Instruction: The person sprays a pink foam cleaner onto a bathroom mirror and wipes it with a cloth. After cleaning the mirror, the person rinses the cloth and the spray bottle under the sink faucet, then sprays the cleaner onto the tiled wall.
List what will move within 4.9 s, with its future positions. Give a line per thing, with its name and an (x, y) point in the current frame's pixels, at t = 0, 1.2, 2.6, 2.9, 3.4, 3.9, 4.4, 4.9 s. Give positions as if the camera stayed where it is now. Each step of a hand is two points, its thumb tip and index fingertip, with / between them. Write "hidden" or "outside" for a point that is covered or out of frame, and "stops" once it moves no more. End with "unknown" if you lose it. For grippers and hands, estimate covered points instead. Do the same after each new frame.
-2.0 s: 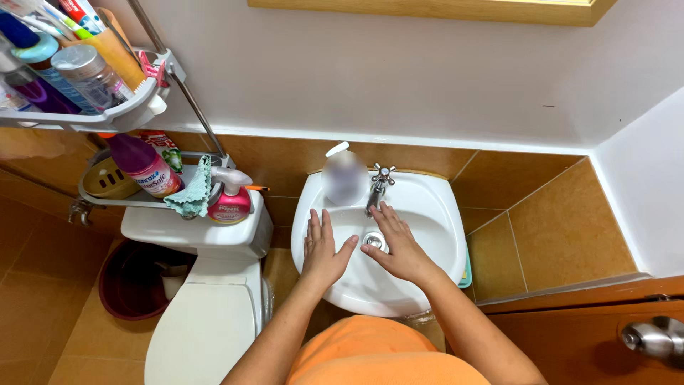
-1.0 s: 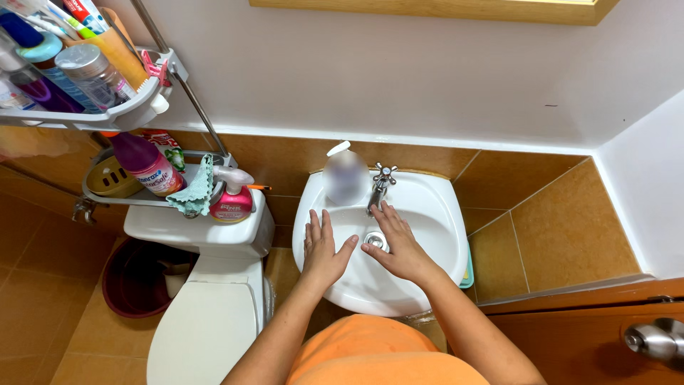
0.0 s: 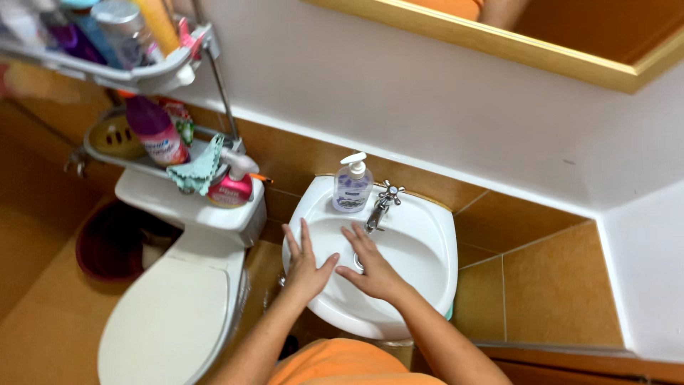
pink spray bottle: (232, 184) (216, 171) (354, 224) (416, 151) (449, 86) outside outside outside
mint green cleaning cloth: (199, 170) (173, 137) (358, 160) (395, 70) outside outside outside outside
left hand: (339, 254)/(299, 215) (206, 177)/(197, 153) (372, 179)/(376, 172) (411, 106)/(419, 78) (430, 34)/(437, 2) outside outside outside
right hand: (337, 272)/(343, 229) (236, 175)/(243, 161) (368, 204)/(391, 156) (417, 107)/(454, 43) (439, 11)/outside outside outside outside

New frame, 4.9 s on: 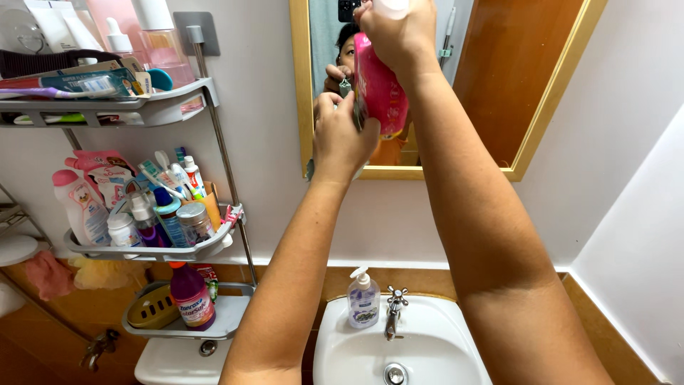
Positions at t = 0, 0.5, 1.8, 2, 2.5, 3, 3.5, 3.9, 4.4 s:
pink spray bottle: (385, 77) (388, 54) (511, 55) (505, 76) (481, 129) (506, 125) (512, 121) (489, 120) (442, 141)
mint green cleaning cloth: (310, 168) (310, 124) hidden hidden (398, 138) (439, 158) (444, 165) (437, 163) (383, 157)
left hand: (371, 121)/(353, 93) (369, 74)/(361, 42) (477, 60)/(466, 37) (526, 75)/(481, 43) (499, 77)/(452, 88) (491, 70)/(450, 99) (504, 80)/(457, 108) (486, 78)/(448, 106) (399, 70)/(390, 91)
right hand: (366, 2)/(362, 11) outside outside (500, 17)/outside (488, 75)/(490, 60) (507, 66)/(503, 53) (523, 73)/(532, 39) (493, 74)/(494, 63) (420, 103)/(418, 94)

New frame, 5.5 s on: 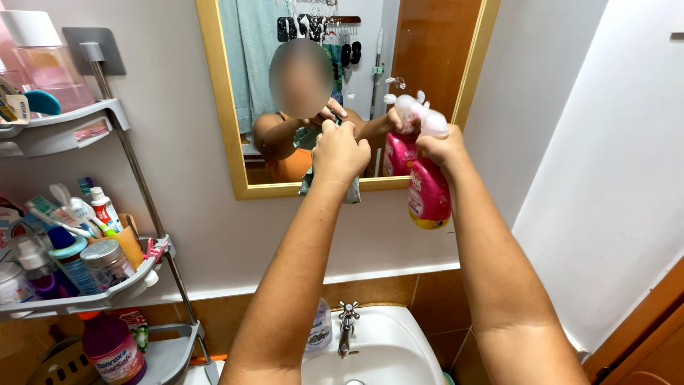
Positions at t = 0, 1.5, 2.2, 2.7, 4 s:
pink spray bottle: (430, 180) (371, 143) (410, 33) (460, 37) (442, 182)
mint green cleaning cloth: (348, 187) (297, 184) (354, 124) (369, 126) (357, 171)
left hand: (362, 143)/(352, 131) (294, 138)/(294, 123) (359, 64)/(358, 51) (377, 67)/(376, 51) (362, 121)/(364, 110)
right hand: (420, 141)/(420, 135) (363, 99)/(356, 83) outside (454, 1)/outside (424, 146)/(421, 137)

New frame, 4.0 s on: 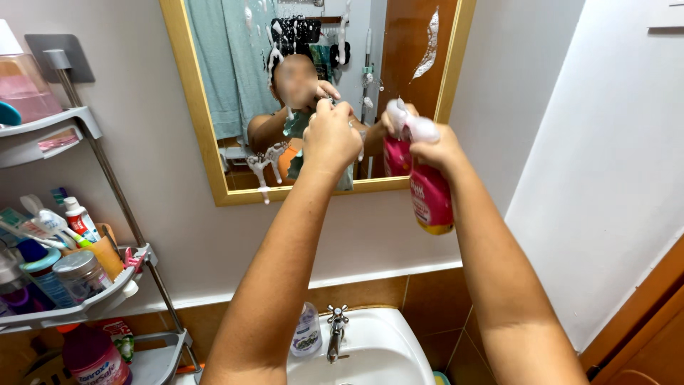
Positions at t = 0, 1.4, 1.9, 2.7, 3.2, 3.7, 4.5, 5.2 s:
pink spray bottle: (430, 186) outside outside outside outside outside outside hidden
mint green cleaning cloth: (344, 176) outside outside outside outside (185, 370) (313, 146) (303, 33)
left hand: (347, 126)/(349, 115) outside outside outside outside (165, 373)/(159, 342) (249, 168)/(229, 149) (205, 89)/(172, 54)
right hand: (412, 149)/(410, 140) (162, 367)/(178, 349) outside/(192, 356) outside/(186, 354) outside/(184, 356) (195, 350)/(188, 336) (283, 171)/(281, 145) (262, 44)/(275, 15)

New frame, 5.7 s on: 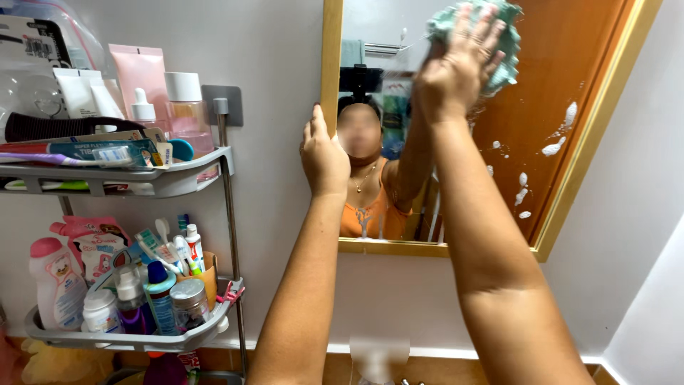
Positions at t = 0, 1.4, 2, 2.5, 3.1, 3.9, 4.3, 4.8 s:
mint green cleaning cloth: (477, 43) outside outside outside outside outside (413, 47) (583, 27)
left hand: (335, 136)/(313, 105) (342, 116)/(321, 93) (355, 38)/outside (350, 50)/outside (346, 42)/outside (337, 50)/(345, 3) (346, 49)/(352, 5) (341, 47)/(335, 4)
right hand: (444, 51)/(469, 6) outside outside outside outside outside (406, 76)/(397, 38) (548, 41)/outside

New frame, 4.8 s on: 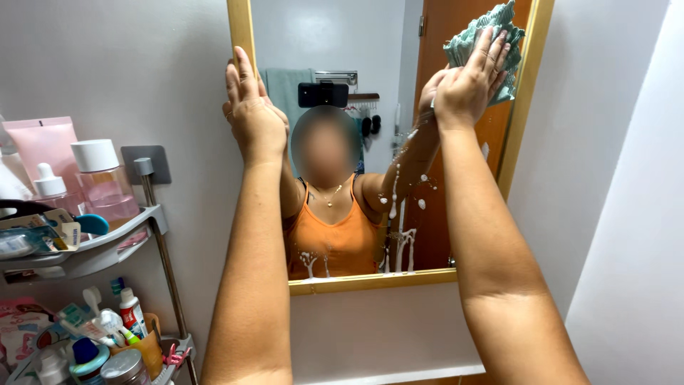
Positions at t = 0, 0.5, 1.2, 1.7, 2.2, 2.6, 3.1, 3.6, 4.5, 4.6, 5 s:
mint green cleaning cloth: (487, 56) outside (306, 161) (316, 233) (329, 152) (302, 277) (323, 297) (319, 270) (429, 113) (455, 114) (325, 210)
left hand: (256, 93)/(240, 52) (262, 100)/(248, 43) (258, 137)/(240, 92) (257, 184)/(239, 145) (254, 232)/(240, 188) (257, 242)/(238, 202) (263, 265)/(245, 233) (265, 268)/(244, 234) (263, 271)/(244, 232) (262, 269)/(244, 230) (277, 231)/(250, 209)
right hand: (459, 69)/(490, 28) (279, 26)/outside (310, 190)/(283, 167) (308, 261)/(286, 235) (314, 186)/(300, 159) (291, 309)/(274, 286) (326, 321)/(310, 304) (301, 300)/(289, 273) (413, 132)/(415, 99) (429, 125)/(439, 87) (319, 237)/(304, 213)

